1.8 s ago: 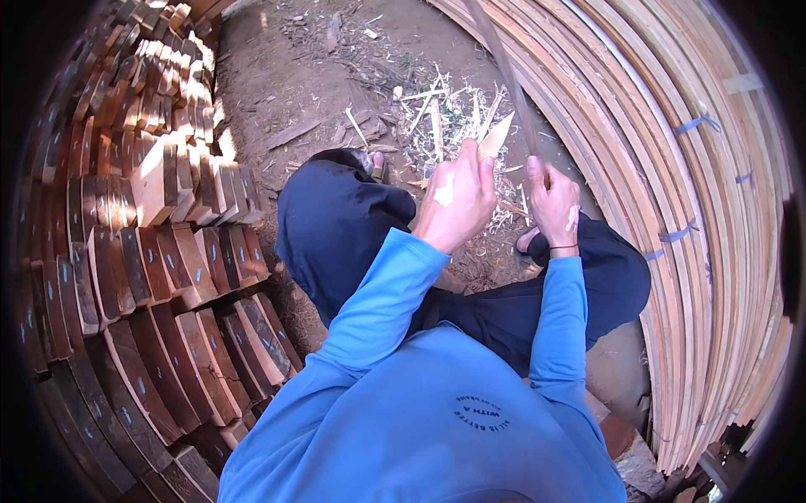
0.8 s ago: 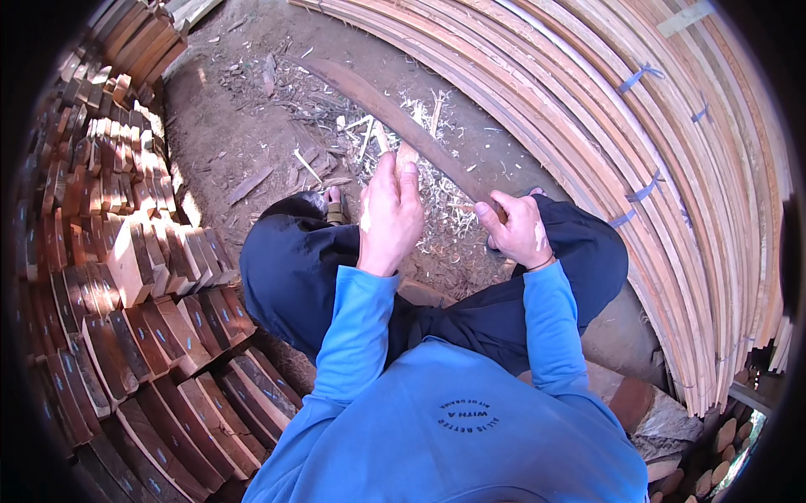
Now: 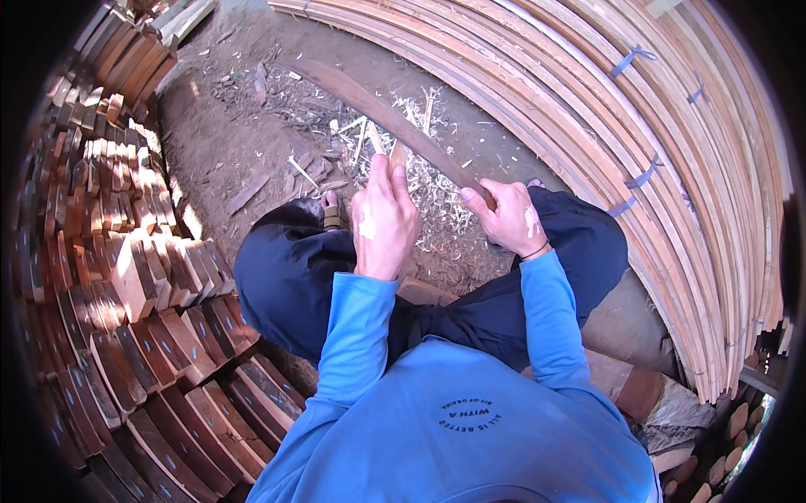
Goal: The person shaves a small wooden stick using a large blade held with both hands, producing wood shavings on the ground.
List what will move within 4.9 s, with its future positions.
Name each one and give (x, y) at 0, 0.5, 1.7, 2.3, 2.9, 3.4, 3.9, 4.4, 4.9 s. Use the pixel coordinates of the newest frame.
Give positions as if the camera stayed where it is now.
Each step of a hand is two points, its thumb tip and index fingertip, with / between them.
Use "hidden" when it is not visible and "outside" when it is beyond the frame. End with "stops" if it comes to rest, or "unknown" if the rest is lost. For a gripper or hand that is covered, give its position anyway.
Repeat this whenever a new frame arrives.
long machete blade: (390, 119) (381, 112) (388, 127) (437, 75) (399, 107) (429, 73) (416, 96) (407, 97) (392, 133)
small pointed wooden stick: (398, 156) (396, 157) (386, 151) (401, 143) (404, 154) (398, 146) (389, 139) (398, 149) (377, 148)
left hand: (396, 167)/(391, 164) (397, 169)/(392, 175) (393, 158)/(401, 164) (398, 160)/(407, 182) (402, 165)/(410, 186) (396, 153)/(421, 175) (387, 149)/(397, 170) (397, 158)/(407, 183) (377, 152)/(393, 175)
right hand: (462, 191)/(486, 203) (441, 172)/(464, 187) (472, 206)/(488, 210) (491, 175)/(494, 196) (474, 182)/(489, 193) (482, 166)/(491, 193) (486, 196)/(493, 206) (478, 186)/(490, 201) (481, 209)/(490, 221)

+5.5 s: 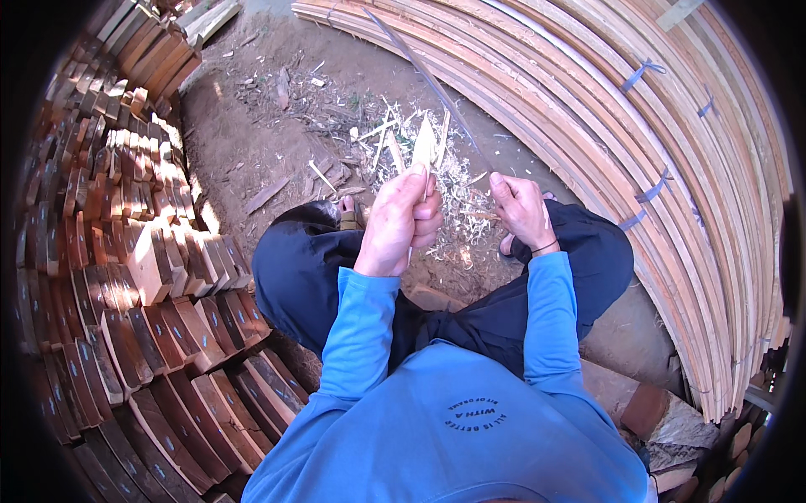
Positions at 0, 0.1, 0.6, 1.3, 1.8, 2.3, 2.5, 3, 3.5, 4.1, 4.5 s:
long machete blade: (435, 86) (432, 85) (427, 103) (397, 154) (434, 88) (392, 145) (426, 97) (404, 147) (410, 134) (384, 149) (418, 112)
small pointed wooden stick: (422, 155) (406, 154) (430, 162) (402, 170) (413, 159) (410, 171) (432, 174) (417, 173) (408, 162) (406, 168) (416, 162)
left hand: (416, 167)/(424, 193) (407, 163)/(416, 188) (429, 172)/(432, 202) (402, 167)/(416, 182) (419, 171)/(426, 189) (412, 172)/(415, 188) (423, 180)/(425, 197) (419, 180)/(418, 188) (409, 170)/(416, 172) (410, 177)/(411, 181) (418, 174)/(424, 194)
right hand: (490, 177)/(503, 206) (492, 183)/(502, 212) (494, 193)/(508, 218) (477, 222)/(495, 225) (482, 174)/(497, 193) (464, 211)/(485, 220) (470, 178)/(490, 198) (472, 207)/(490, 219) (475, 215)/(491, 222) (459, 202)/(483, 213) (481, 193)/(495, 210)

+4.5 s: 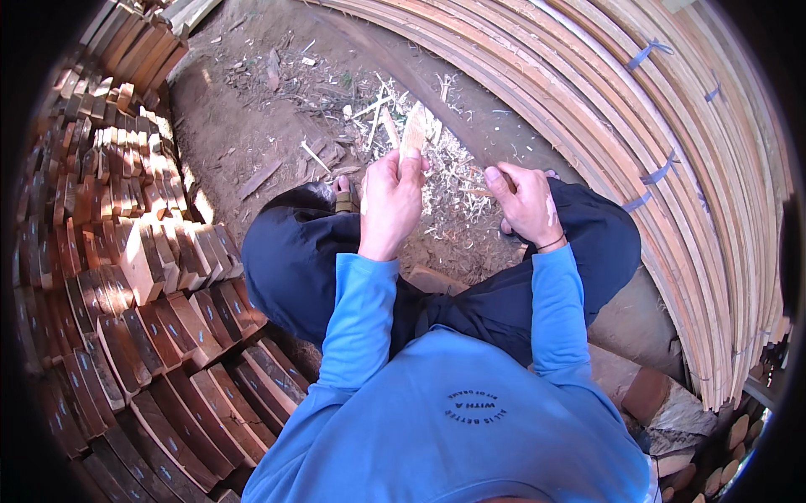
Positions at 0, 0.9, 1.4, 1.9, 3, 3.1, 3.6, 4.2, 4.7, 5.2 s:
long machete blade: (413, 86) (399, 114) (380, 130) (390, 132) (395, 140) (393, 139) (426, 64) (385, 126) (392, 102) (391, 125)
small pointed wooden stick: (412, 138) (419, 144) (410, 129) (422, 135) (416, 135) (414, 133) (426, 141) (410, 153) (421, 156) (406, 151)
left hand: (414, 151)/(421, 172) (413, 157)/(421, 172) (410, 162)/(411, 175) (419, 160)/(424, 179) (410, 161)/(415, 177) (408, 162)/(414, 176) (426, 162)/(431, 181) (408, 161)/(412, 177) (419, 173)/(420, 188) (408, 156)/(415, 174)
right hand: (482, 171)/(497, 189) (475, 183)/(492, 193) (461, 187)/(484, 193) (470, 190)/(489, 199) (472, 200)/(492, 210) (468, 201)/(490, 207) (478, 148)/(494, 169) (462, 191)/(487, 198) (454, 159)/(477, 173) (469, 189)/(489, 203)

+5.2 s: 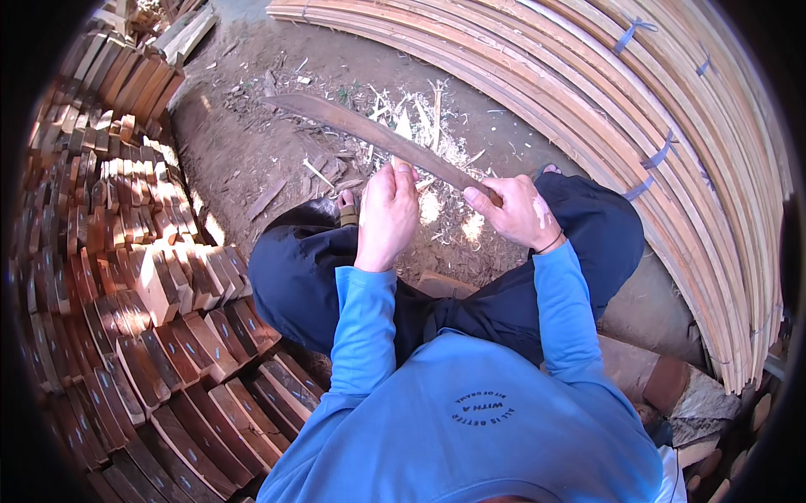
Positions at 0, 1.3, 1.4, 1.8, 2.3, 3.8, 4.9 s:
long machete blade: (383, 137) (417, 78) (416, 83) (392, 119) (417, 82) (397, 102) (428, 65)
small pointed wooden stick: (401, 161) (427, 157) (428, 158) (411, 155) (425, 155) (418, 152) (407, 148)
left hand: (402, 166)/(412, 183) (427, 180)/(431, 196) (422, 175)/(429, 191) (409, 173)/(418, 185) (424, 184)/(425, 193) (417, 169)/(427, 188) (411, 166)/(420, 185)
right hand: (464, 192)/(486, 204) (462, 145)/(483, 168) (469, 150)/(488, 174) (472, 187)/(492, 201) (473, 156)/(495, 177) (465, 166)/(489, 185) (471, 136)/(490, 158)

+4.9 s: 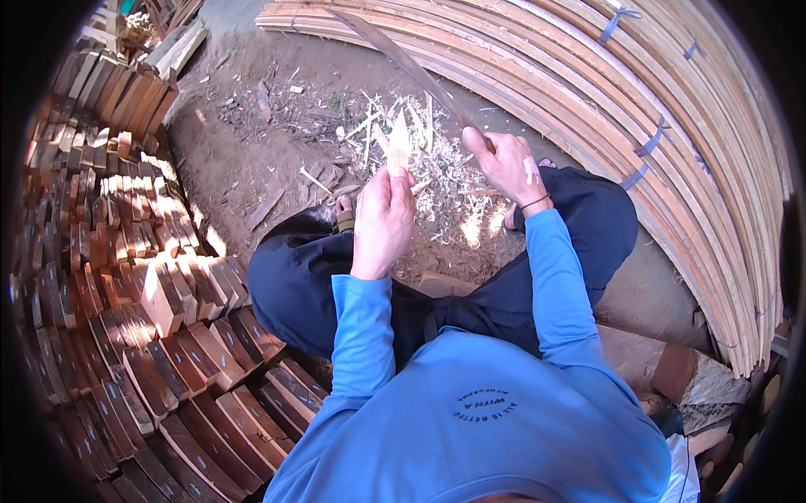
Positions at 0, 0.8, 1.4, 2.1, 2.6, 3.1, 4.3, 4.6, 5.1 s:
long machete blade: (413, 69) (367, 132) (375, 146) (375, 144) (403, 72) (368, 136) (361, 130) (355, 132) (388, 89)
small pointed wooden stick: (398, 152) (399, 163) (402, 144) (407, 144) (425, 161) (411, 166) (409, 168) (404, 168) (398, 154)
left hand: (403, 169)/(413, 188) (404, 176)/(409, 189) (401, 173)/(411, 189) (408, 176)/(417, 190) (424, 182)/(428, 199) (410, 176)/(412, 190) (412, 178)/(414, 189) (407, 176)/(407, 187) (399, 172)/(411, 190)
right hand: (460, 136)/(481, 157) (439, 172)/(466, 182) (459, 196)/(484, 204) (459, 192)/(484, 202) (457, 139)/(481, 159) (447, 189)/(477, 197) (436, 182)/(469, 192) (428, 179)/(459, 184) (465, 162)/(488, 180)

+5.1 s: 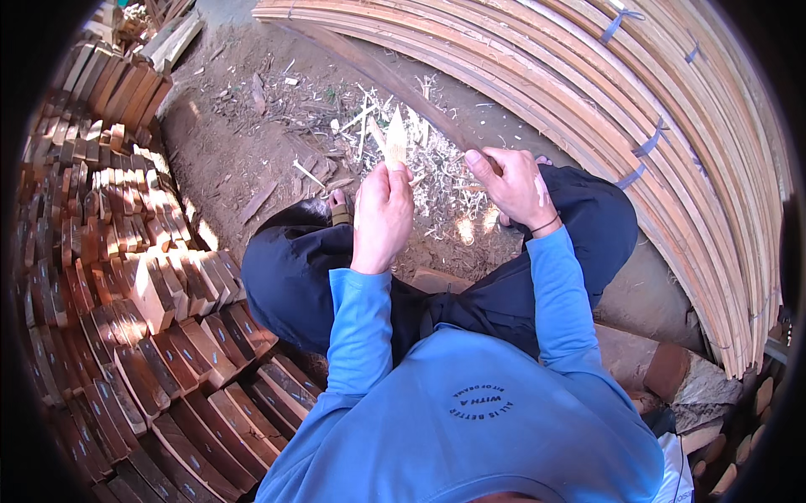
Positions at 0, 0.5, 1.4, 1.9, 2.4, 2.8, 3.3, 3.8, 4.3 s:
long machete blade: (388, 80) (377, 111) (370, 101) (375, 135) (410, 68) (372, 134) (379, 74) (366, 125) (384, 69)
small pointed wooden stick: (395, 147) (402, 154) (407, 157) (382, 154) (404, 148) (400, 156) (417, 159) (412, 161) (419, 154)
left hand: (396, 165)/(408, 184) (402, 172)/(407, 186) (410, 176)/(410, 189) (385, 161)/(400, 178) (404, 170)/(412, 188) (398, 168)/(406, 183) (410, 178)/(415, 193) (414, 171)/(418, 187) (418, 176)/(424, 196)
right hand: (464, 157)/(487, 176) (448, 165)/(476, 179) (434, 152)/(464, 168) (464, 192)/(487, 202) (459, 138)/(484, 160) (457, 189)/(485, 196) (444, 135)/(473, 151) (450, 176)/(482, 182) (451, 143)/(475, 161)

